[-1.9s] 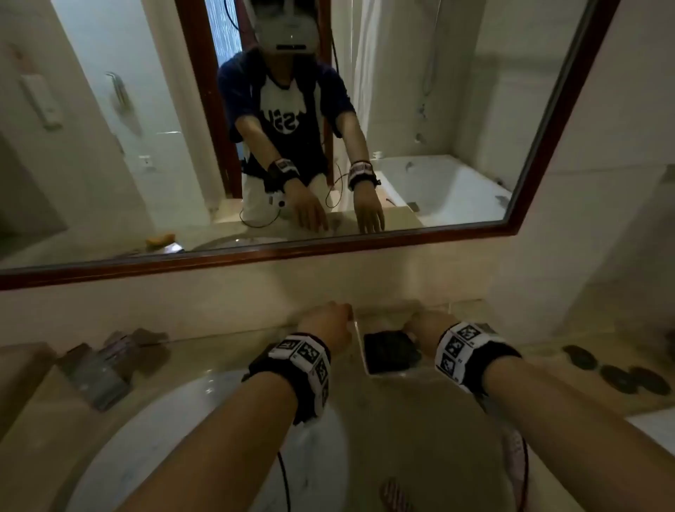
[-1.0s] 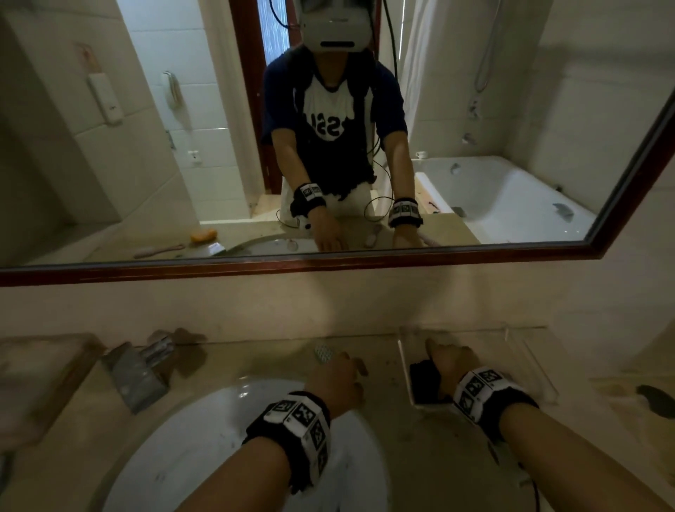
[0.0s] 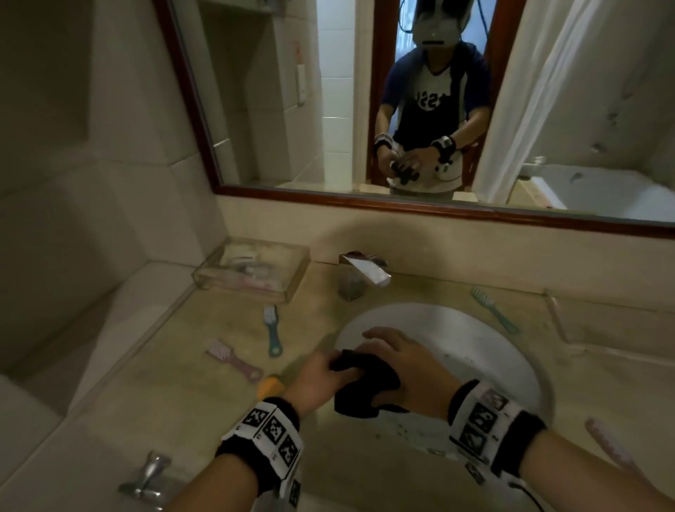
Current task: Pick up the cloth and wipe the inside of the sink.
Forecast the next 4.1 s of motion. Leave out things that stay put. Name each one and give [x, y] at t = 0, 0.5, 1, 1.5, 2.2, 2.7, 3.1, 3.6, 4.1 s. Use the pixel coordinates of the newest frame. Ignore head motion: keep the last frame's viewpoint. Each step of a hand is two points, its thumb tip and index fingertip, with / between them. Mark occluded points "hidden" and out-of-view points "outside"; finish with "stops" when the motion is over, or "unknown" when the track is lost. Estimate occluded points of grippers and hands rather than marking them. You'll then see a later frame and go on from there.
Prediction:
black cloth: [364, 383] [347, 387] [325, 351] [382, 343] [358, 349] [350, 366] [356, 366] stops
left hand: [362, 367]/[363, 367] [342, 372]/[347, 372] [325, 331]/[327, 340] [321, 346]/[335, 299] [320, 351]/[338, 305] stops
right hand: [361, 399]/[354, 348] [354, 420]/[330, 349] [322, 366]/[321, 323] [377, 349]/[391, 341] [358, 344]/[365, 339] [351, 358]/[355, 357] [351, 366]/[360, 353] [358, 362]/[363, 355] [357, 364]/[359, 356]

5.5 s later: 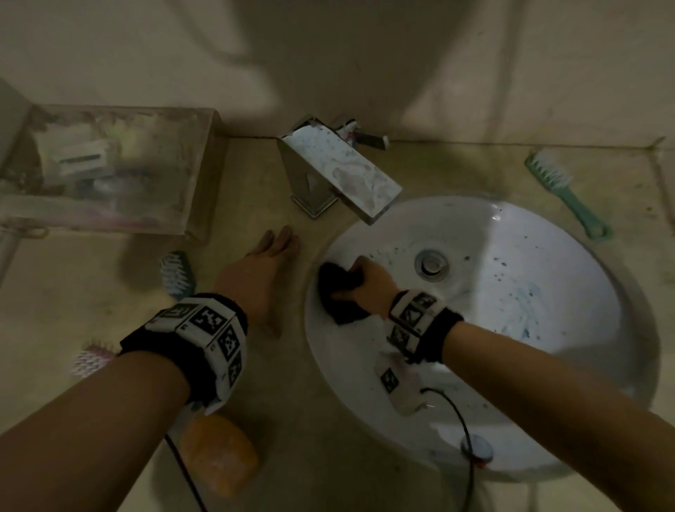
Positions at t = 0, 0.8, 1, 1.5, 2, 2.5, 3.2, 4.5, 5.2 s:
black cloth: [340, 292] [339, 307] [348, 317] [340, 313] [354, 345] [424, 321] [390, 283] [409, 312] [397, 279]
left hand: [282, 334]/[298, 232] [280, 330]/[297, 233] [278, 335]/[296, 233] [275, 335]/[296, 233] [274, 336]/[296, 234] [353, 267]/[342, 269] [395, 285]/[376, 267] [416, 302]/[401, 315] [408, 279]/[393, 275]
right hand: [334, 288]/[354, 278] [338, 293]/[342, 290] [343, 320]/[353, 298] [341, 314]/[347, 297] [353, 345]/[346, 322] [437, 329]/[443, 311] [611, 344]/[569, 262] outside/[643, 283] [649, 374]/[583, 284]

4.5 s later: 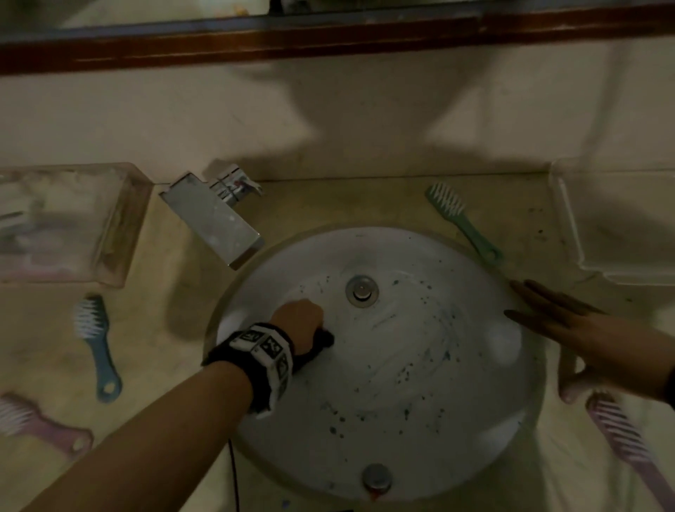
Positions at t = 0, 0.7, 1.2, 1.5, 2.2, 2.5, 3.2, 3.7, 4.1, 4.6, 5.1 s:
black cloth: [319, 342] [321, 308] [315, 379] [303, 333] [297, 427] [341, 424] [361, 419] [354, 473] [323, 419] [327, 371] [330, 405]
left hand: [327, 332]/[309, 346] [328, 308]/[320, 303] [318, 371]/[317, 359] [309, 327]/[291, 328] [306, 417]/[303, 405] [344, 416]/[329, 413] [361, 416]/[347, 412] [354, 442]/[343, 449] [335, 409]/[328, 401] [335, 358]/[340, 344] [337, 389]/[344, 380]
right hand: [559, 406]/[508, 308] [527, 396]/[479, 308] [535, 407]/[477, 316] [544, 406]/[481, 319] [551, 409]/[480, 318] [542, 409]/[480, 318] [534, 402]/[481, 316] [532, 398]/[482, 316] [535, 411]/[481, 317] [531, 400]/[480, 317] [537, 408]/[480, 319]

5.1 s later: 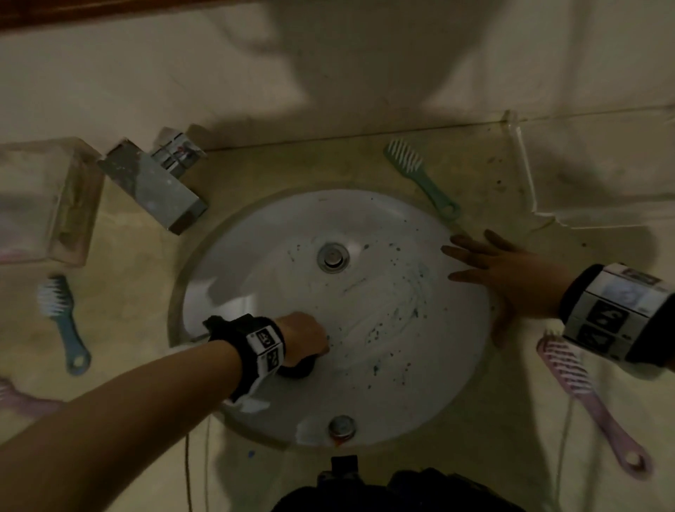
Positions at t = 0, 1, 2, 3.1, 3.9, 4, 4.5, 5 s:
black cloth: [299, 366] [311, 301] [274, 258] [293, 246] [303, 246] [320, 244] [299, 238] [300, 258]
left hand: [305, 350]/[314, 343] [316, 287]/[300, 291] [276, 249]/[259, 245] [290, 236]/[278, 245] [299, 243]/[293, 245] [313, 243]/[309, 246] [295, 239]/[295, 226] [297, 256]/[292, 244]
right hand: [484, 351]/[440, 274] [466, 327]/[431, 262] [462, 317]/[428, 262] [463, 318]/[431, 267] [457, 318]/[426, 267] [458, 317]/[427, 267] [456, 314]/[426, 267] [461, 312]/[433, 266]

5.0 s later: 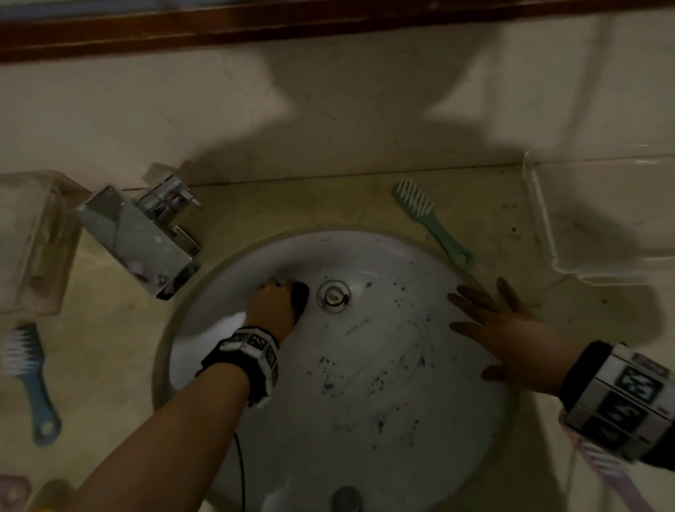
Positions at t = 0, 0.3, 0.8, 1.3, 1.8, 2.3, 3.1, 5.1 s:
black cloth: [298, 298] [330, 368] [313, 465] [320, 420] [342, 378] [323, 378] [417, 490] [377, 353]
left hand: [296, 297]/[290, 281] [326, 358]/[327, 347] [309, 440]/[327, 432] [326, 409]/[339, 385] [340, 362]/[347, 346] [310, 368]/[307, 348] [169, 380]/[163, 296] [144, 400]/[161, 294]
right hand: [476, 371]/[443, 316] [476, 370]/[443, 316] [475, 369]/[445, 317] [479, 371]/[447, 317] [475, 373]/[446, 321] [335, 412]/[299, 326] [430, 505]/[390, 467] [376, 340]/[365, 332]

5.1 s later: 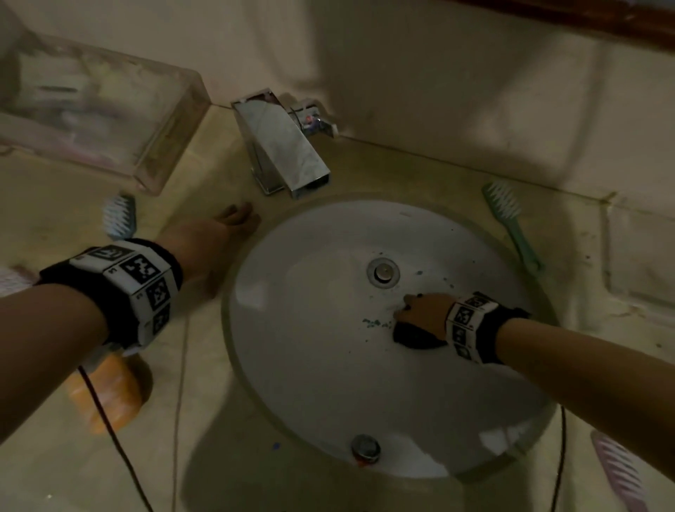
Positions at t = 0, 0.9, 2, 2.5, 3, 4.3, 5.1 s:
black cloth: [416, 335] [437, 320] [479, 267] [431, 298] [449, 265] [346, 270] [363, 300]
left hand: [217, 294]/[254, 210] [228, 287]/[258, 210] [231, 304]/[253, 208] [231, 303]/[255, 212] [224, 307]/[254, 214] [253, 309]/[261, 203] [234, 299]/[256, 204]
right hand: [420, 321]/[407, 313] [437, 345]/[423, 317] [457, 279]/[444, 256] [434, 300]/[436, 288] [412, 272]/[420, 257] [353, 270]/[350, 261] [368, 301]/[374, 297]

